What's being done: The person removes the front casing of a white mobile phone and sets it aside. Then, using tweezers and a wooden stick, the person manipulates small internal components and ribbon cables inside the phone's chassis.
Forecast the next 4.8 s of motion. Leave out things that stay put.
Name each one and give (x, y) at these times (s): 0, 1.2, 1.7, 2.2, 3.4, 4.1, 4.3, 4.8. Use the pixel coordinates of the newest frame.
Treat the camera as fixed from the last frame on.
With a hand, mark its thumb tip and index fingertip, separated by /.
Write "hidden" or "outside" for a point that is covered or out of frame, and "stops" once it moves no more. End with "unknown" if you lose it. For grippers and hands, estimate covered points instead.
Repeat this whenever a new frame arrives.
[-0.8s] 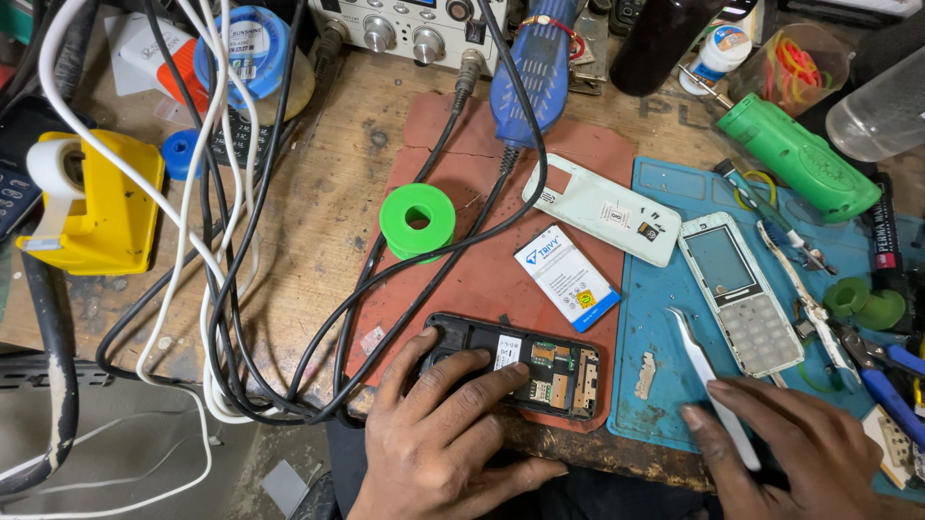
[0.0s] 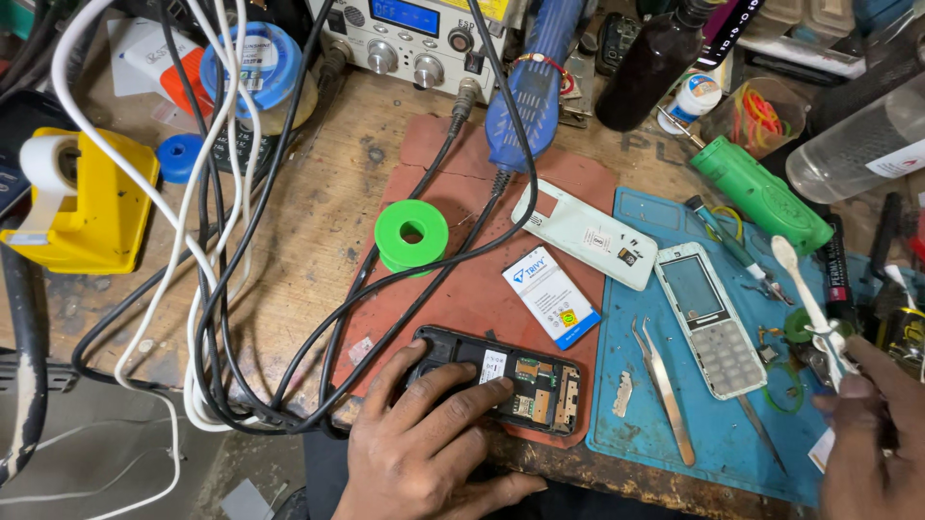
white toothbrush: (815, 318) (630, 430) (628, 434) (593, 403) (611, 418) (593, 409) (613, 401) (620, 412)
right hand: (850, 392)/(850, 360) (635, 432)/(633, 407) (635, 437)/(635, 407) (617, 434)/(620, 401) (610, 434)/(617, 404) (612, 427)/(620, 399) (616, 425)/(623, 396) (608, 425)/(614, 395)

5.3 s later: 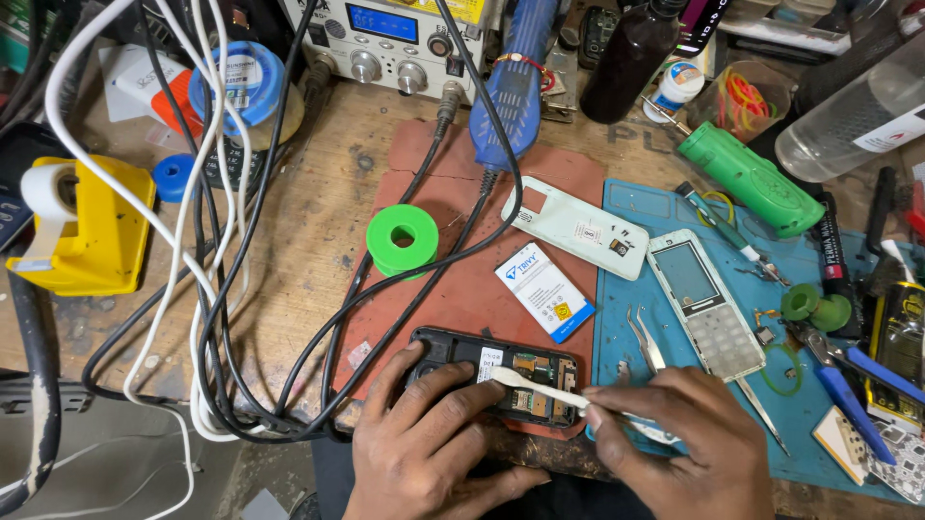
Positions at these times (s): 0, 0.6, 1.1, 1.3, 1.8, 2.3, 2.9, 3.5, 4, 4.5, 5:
curved metal tweezers: (658, 364) (658, 364) (658, 364) (658, 364) (671, 372) (706, 427) (618, 404) (616, 420) (611, 421) (649, 428) (607, 434)
white toothbrush: (590, 404) (602, 405) (795, 330) (771, 316) stops
right hand: (606, 417)/(611, 388) (606, 413)/(610, 380) (799, 381)/(806, 363) (834, 372)/(856, 359) (661, 387)/(686, 367) (748, 416)/(729, 377) (583, 408)/(596, 368) (584, 424)/(593, 394) (582, 423)/(594, 393) (631, 420)/(635, 393) (593, 431)/(596, 395)

